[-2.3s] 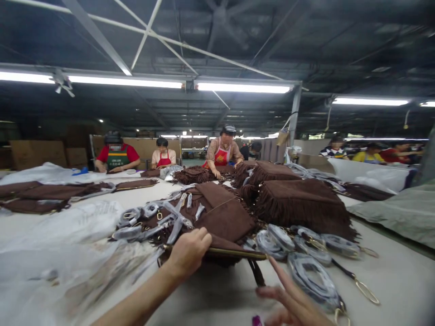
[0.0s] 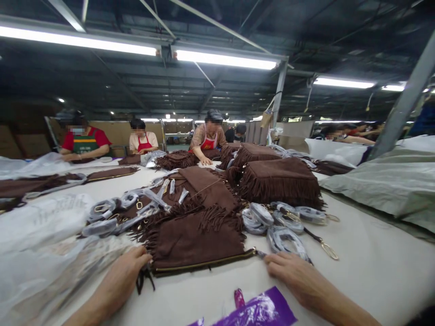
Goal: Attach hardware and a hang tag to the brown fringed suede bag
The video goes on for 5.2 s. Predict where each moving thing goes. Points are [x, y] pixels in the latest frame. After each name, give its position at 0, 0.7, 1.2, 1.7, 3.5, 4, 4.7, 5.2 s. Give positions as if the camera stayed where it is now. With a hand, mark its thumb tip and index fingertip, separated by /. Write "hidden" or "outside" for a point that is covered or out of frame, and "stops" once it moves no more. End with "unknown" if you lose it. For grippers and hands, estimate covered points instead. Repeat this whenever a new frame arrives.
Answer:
brown fringed suede bag: [196, 243] [205, 245] [196, 238] stops
coiled plastic-wrapped strap with gold clasps: [287, 243] [287, 243] [287, 243] [287, 243] [287, 243] [287, 237] [288, 271] [293, 292]
left hand: [137, 267]/[156, 260] [169, 277]/[176, 267] outside outside [296, 306]/[317, 295] [304, 258]/[316, 265] [300, 255]/[298, 264] [308, 261]/[312, 278]

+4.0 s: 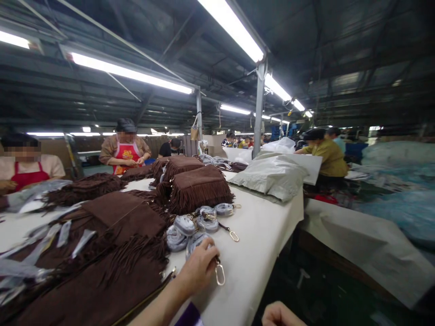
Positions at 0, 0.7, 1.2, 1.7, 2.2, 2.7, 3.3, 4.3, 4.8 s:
brown fringed suede bag: [102, 290] [102, 290] [102, 290] [102, 290] [94, 308] [89, 306] [100, 301] [98, 299] [101, 297]
coiled plastic-wrapped strap with gold clasps: [200, 246] [189, 289] [192, 312] outside outside outside outside outside outside
left hand: [212, 261]/[220, 262] [196, 266]/[197, 275] [202, 268]/[208, 282] [176, 262]/[168, 282] outside [62, 305]/[58, 319] outside [49, 325]/outside outside/[71, 301]

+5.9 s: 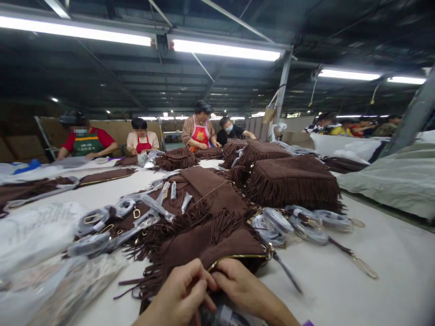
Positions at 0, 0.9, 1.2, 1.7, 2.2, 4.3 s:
brown fringed suede bag: [207, 254] [205, 249] [202, 247] [203, 246] [208, 247] [201, 259]
coiled plastic-wrapped strap with gold clasps: [224, 317] [211, 302] [213, 305] [215, 303] [210, 307] hidden
left hand: [213, 279]/[212, 290] [211, 268]/[207, 281] [212, 266]/[206, 278] [206, 274]/[204, 274] [202, 266]/[202, 274] [183, 289]/[204, 278]
right hand: [217, 281]/[212, 289] [226, 240]/[224, 250] [208, 276]/[207, 278] [211, 261]/[212, 264] [206, 267]/[206, 272] [228, 283]/[225, 280]

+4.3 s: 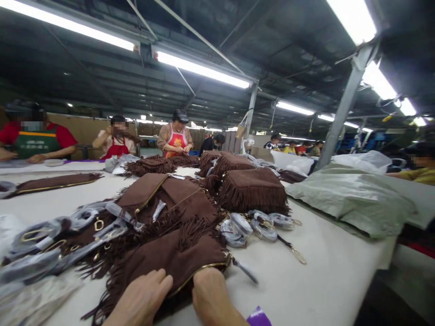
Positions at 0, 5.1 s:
brown fringed suede bag: [170, 267] [173, 320]
right hand: [195, 288]/[192, 286] [256, 186]/[252, 189]

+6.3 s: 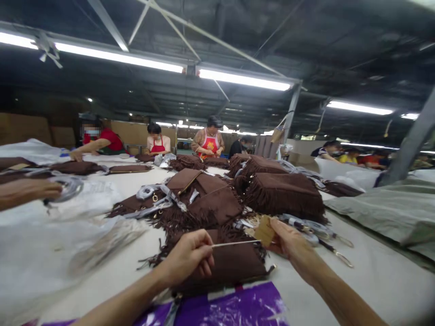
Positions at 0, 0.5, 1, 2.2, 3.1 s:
brown paper hang tag with string: [264, 232] [198, 286] [189, 315] [178, 283] [170, 281]
left hand: [218, 252]/[214, 254] [191, 263]/[187, 272] [165, 291]/[166, 292] [166, 282]/[170, 287] [160, 280]/[165, 283]
right hand: [265, 221]/[259, 228] [190, 259]/[190, 258] [185, 271]/[184, 278] [183, 279]/[182, 287] [176, 282]/[177, 288]

